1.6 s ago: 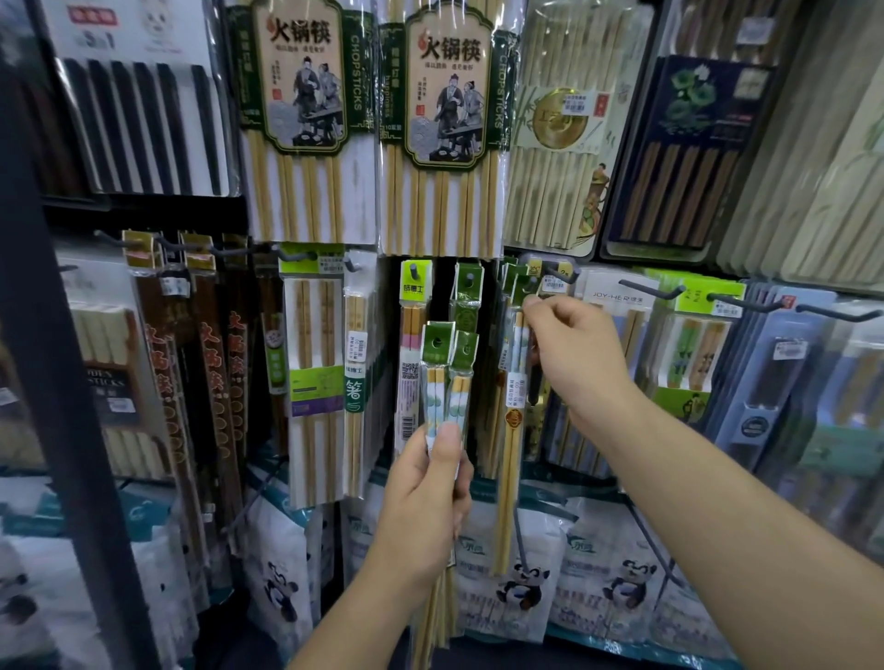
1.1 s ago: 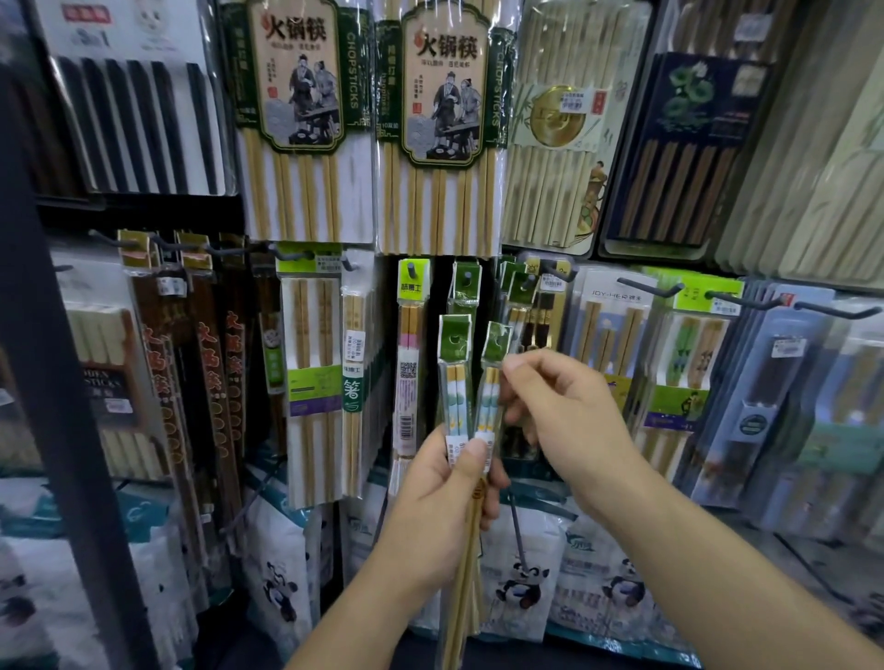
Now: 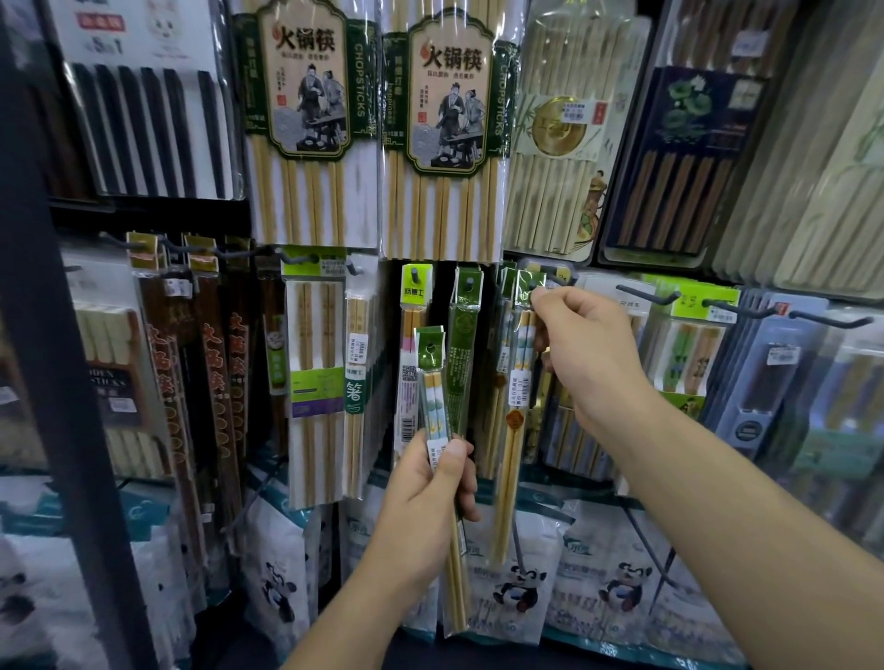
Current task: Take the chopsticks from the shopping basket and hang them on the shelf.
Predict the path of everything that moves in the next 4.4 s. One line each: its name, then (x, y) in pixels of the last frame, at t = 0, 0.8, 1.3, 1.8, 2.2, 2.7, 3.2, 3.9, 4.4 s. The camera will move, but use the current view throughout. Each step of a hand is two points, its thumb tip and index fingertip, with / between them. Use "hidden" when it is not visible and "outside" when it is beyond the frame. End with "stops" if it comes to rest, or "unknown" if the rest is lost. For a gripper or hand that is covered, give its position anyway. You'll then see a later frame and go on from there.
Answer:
chopstick pack with blue pattern: (441, 463) (476, 472) (509, 418) (515, 417) (508, 392) hidden hidden hidden hidden
green chopstick pack: hidden (461, 423) (453, 439) (457, 441) (464, 433) (498, 390) (508, 396) stops
left hand: (460, 441)/(472, 456) (479, 445)/(488, 459) (458, 441)/(478, 461) (463, 444)/(486, 462) (473, 431)/(497, 441) (515, 392)/(524, 363) (506, 403)/(518, 401) (391, 636)/(390, 656) outside
right hand: (538, 289)/(533, 326) (499, 355)/(491, 374) (534, 293)/(527, 318) (534, 295)/(526, 325) (519, 330)/(512, 358) (534, 292)/(527, 316) (534, 298)/(532, 331) outside outside

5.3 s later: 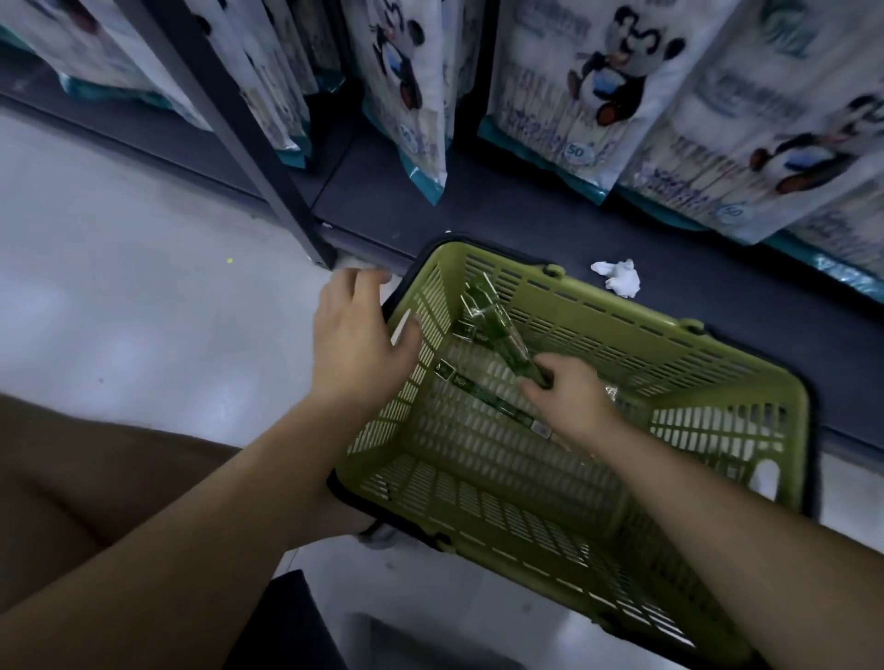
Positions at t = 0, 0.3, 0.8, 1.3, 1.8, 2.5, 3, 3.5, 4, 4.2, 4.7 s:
bunch of green chopstick packs: (528, 366) (466, 356) (375, 334) (378, 333) (386, 329) (619, 224) hidden hidden hidden hidden hidden
chopstick pack with yellow pattern: (518, 412) (516, 410) (512, 408) (526, 382) (528, 398) (683, 184) hidden hidden hidden hidden hidden
left hand: (414, 314)/(388, 281) (473, 309)/(488, 320) (388, 276)/(392, 306) (390, 270)/(392, 299) (398, 272)/(401, 300) (737, 92)/(650, 138) unknown
right hand: (520, 381)/(533, 393) (443, 377)/(449, 386) (495, 417)/(522, 356) (530, 382)/(526, 372) (506, 399)/(509, 391) (611, 210)/(657, 191) unknown

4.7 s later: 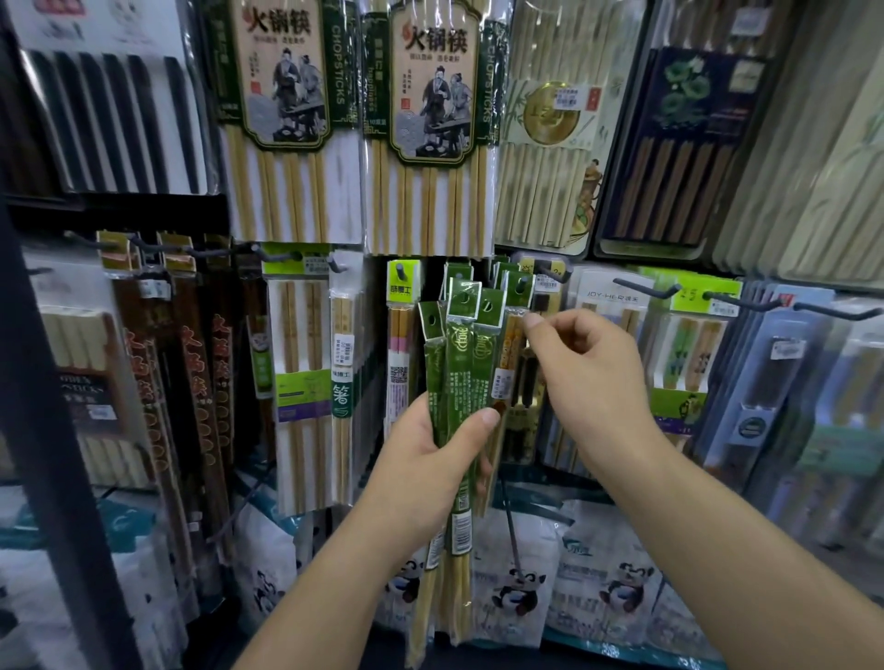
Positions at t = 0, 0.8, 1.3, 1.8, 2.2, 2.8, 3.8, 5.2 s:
bunch of green chopstick packs: (456, 449) (442, 453) (438, 476) (426, 470) (427, 469) (431, 431) (425, 460) (453, 445)
green chopstick pack: (475, 401) (495, 418) (512, 419) (506, 426) (516, 410) hidden hidden hidden
green chopstick pack: hidden hidden hidden hidden (439, 440) (471, 451) (507, 429) hidden
left hand: (486, 410)/(486, 417) (466, 391)/(477, 401) (469, 420)/(471, 456) (464, 411)/(441, 444) (446, 389)/(455, 438) (455, 401)/(480, 419) (442, 398)/(456, 426) (471, 413)/(485, 403)
right hand: (531, 309)/(527, 335) (529, 289)/(517, 318) (529, 287)/(517, 315) (532, 285)/(524, 322) (525, 300)/(531, 328) (506, 318)/(496, 348) (529, 294)/(519, 322) (516, 315)/(507, 356)

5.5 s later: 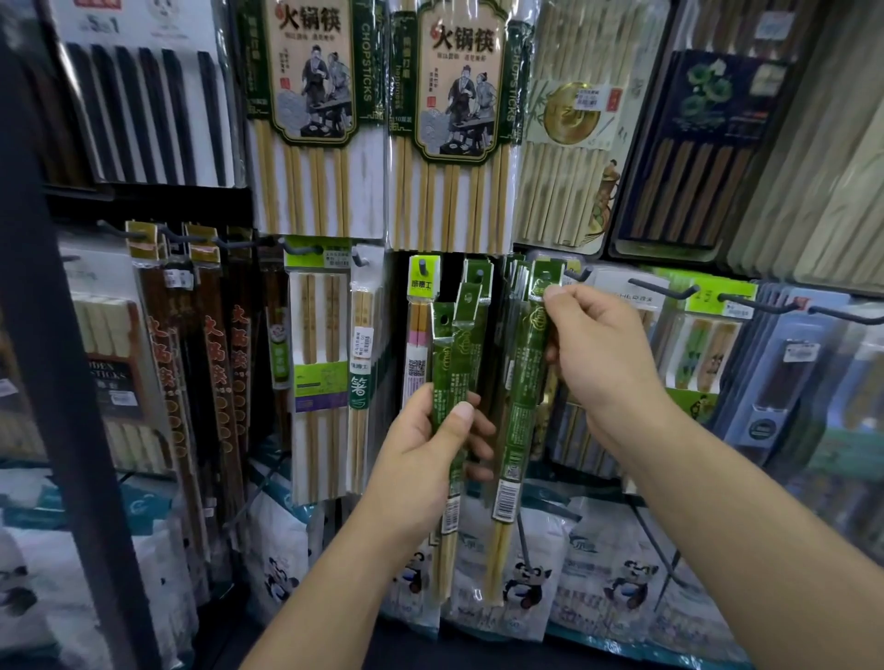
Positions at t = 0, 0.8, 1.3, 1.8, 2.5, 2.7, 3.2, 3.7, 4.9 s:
bunch of green chopstick packs: (452, 435) (458, 437) (463, 434) (452, 440) (478, 430) (496, 436) (509, 417) (521, 414) (519, 380)
green chopstick pack: (518, 421) (513, 389) (521, 427) (521, 427) hidden hidden hidden hidden hidden
green chopstick pack: hidden (468, 389) (488, 420) (534, 411) (511, 402) hidden hidden hidden hidden
left hand: (464, 405)/(475, 401) (474, 409)/(487, 402) (482, 406)/(508, 406) (464, 407)/(493, 415) (479, 418)/(506, 387) (511, 425)/(519, 383) (518, 410)/(518, 380) (523, 425)/(523, 402) (547, 343)/(498, 328)
right hand: (552, 286)/(547, 327) (538, 302)/(550, 349) (531, 314)/(519, 344) (555, 282)/(554, 322) (530, 315)/(519, 343) (528, 313)/(531, 354) (543, 300)/(525, 320) (554, 278)/(543, 313) (544, 365)/(548, 335)

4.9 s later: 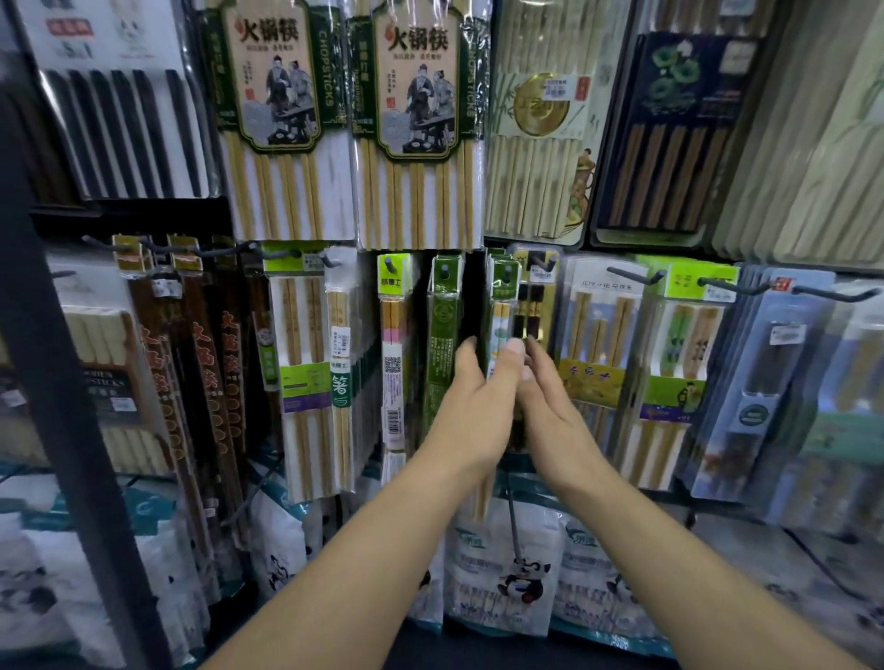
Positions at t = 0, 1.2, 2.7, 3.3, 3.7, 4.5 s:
left hand: (517, 335)/(476, 323) (486, 398)/(492, 405) (436, 446)/(438, 435) (375, 376)/(378, 359) (391, 358)/(398, 353) (399, 436)/(412, 399)
right hand: (516, 357)/(526, 328) (515, 397)/(510, 374) (463, 459)/(472, 430) (379, 404)/(397, 355) (394, 364)/(410, 349) (457, 455)/(455, 420)

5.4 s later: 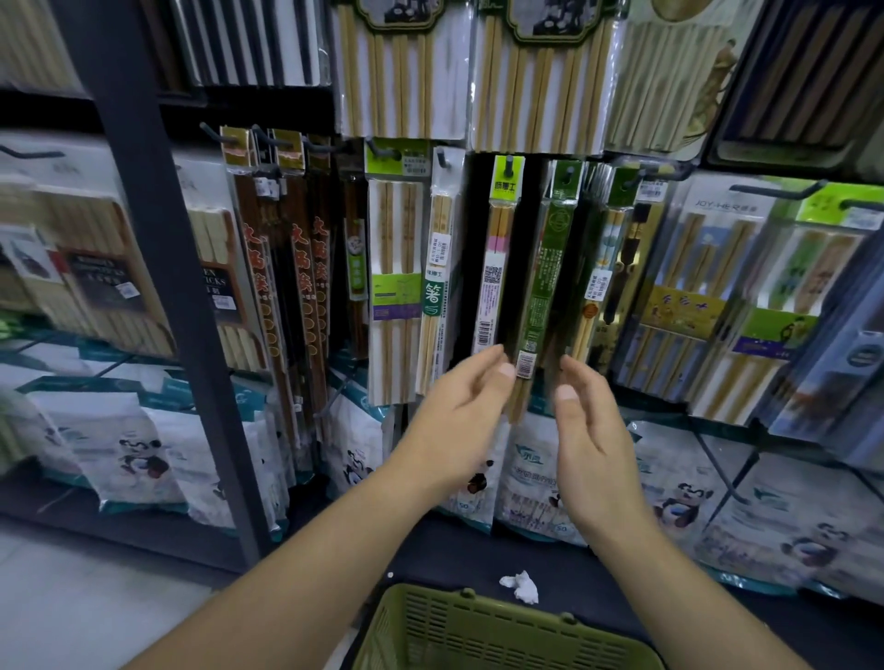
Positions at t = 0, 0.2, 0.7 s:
left hand: (511, 363)/(503, 337) (426, 336)/(446, 330) (426, 285)/(426, 286)
right hand: (565, 383)/(560, 353) (509, 401)/(499, 362) (425, 301)/(454, 284)

